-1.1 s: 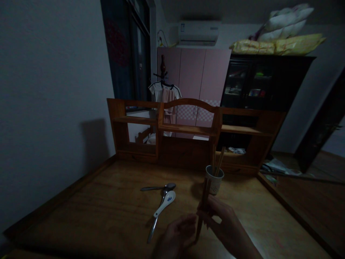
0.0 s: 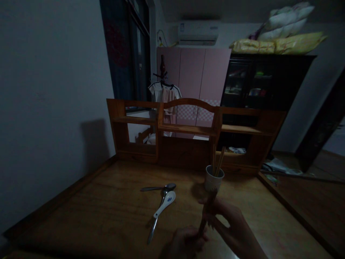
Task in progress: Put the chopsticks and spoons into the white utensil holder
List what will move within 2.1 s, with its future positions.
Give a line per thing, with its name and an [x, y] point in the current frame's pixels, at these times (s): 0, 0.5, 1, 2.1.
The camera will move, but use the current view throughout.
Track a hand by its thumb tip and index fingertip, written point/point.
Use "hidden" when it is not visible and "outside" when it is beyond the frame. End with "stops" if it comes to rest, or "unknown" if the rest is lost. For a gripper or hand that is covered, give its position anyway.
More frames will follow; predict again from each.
bunch of wooden chopsticks: [208, 213] [214, 208] hidden [226, 166]
left hand: [200, 231]/[206, 239] [207, 245]/[206, 229] [204, 231]/[205, 230] [202, 230]/[204, 231]
right hand: [207, 215]/[201, 206] [219, 205]/[216, 203] unknown

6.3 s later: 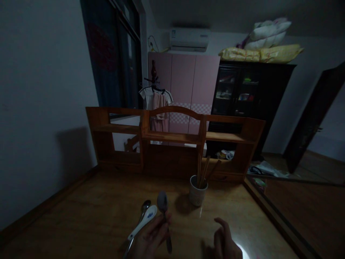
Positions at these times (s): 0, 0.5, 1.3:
gray metal spoon: [164, 217] [195, 245] [202, 165]

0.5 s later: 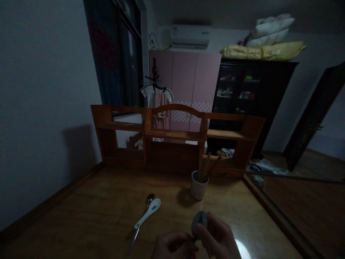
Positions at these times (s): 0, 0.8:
gray metal spoon: [197, 230] [204, 160]
right hand: [198, 225]/[199, 235] [215, 143]/[211, 144]

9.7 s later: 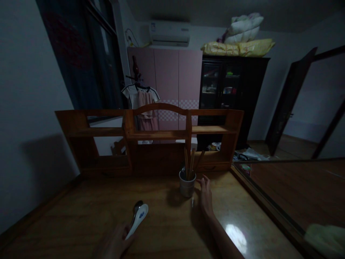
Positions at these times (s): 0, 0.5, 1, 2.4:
left hand: [133, 233]/[130, 236] [132, 221]/[132, 222] [128, 220]/[131, 221] [118, 233]/[131, 226]

